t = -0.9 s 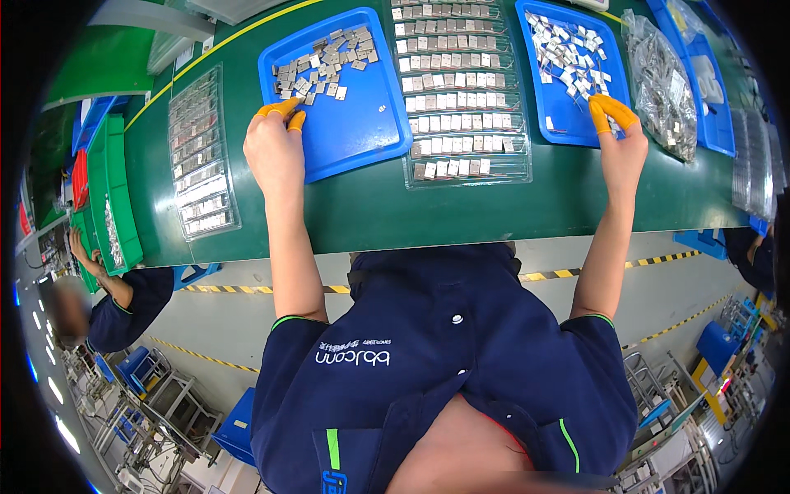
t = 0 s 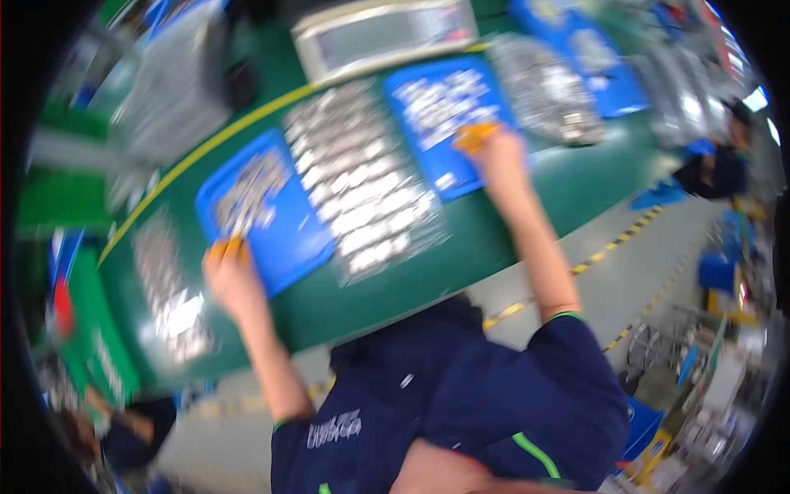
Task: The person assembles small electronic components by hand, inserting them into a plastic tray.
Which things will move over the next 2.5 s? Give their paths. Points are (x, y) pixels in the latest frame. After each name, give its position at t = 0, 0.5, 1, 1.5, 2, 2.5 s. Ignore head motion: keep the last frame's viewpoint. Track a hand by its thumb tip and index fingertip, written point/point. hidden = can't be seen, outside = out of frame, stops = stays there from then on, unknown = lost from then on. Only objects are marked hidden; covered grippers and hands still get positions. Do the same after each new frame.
small grey metal shell: hidden hidden hidden (280, 241) (322, 233) (335, 232)
small white connector insert: hidden hidden (475, 114) (437, 143) (340, 221) (345, 231)
left hand: (241, 247)/(235, 241) (239, 250)/(231, 243) (253, 249)/(241, 237) (280, 251)/(271, 232) (320, 248)/(310, 231) (333, 249)/(321, 229)
right hand: (459, 151)/(472, 138) (463, 134)/(466, 121) (480, 127)/(487, 115) (441, 159)/(449, 139) (352, 231)/(353, 211) (356, 245)/(355, 217)

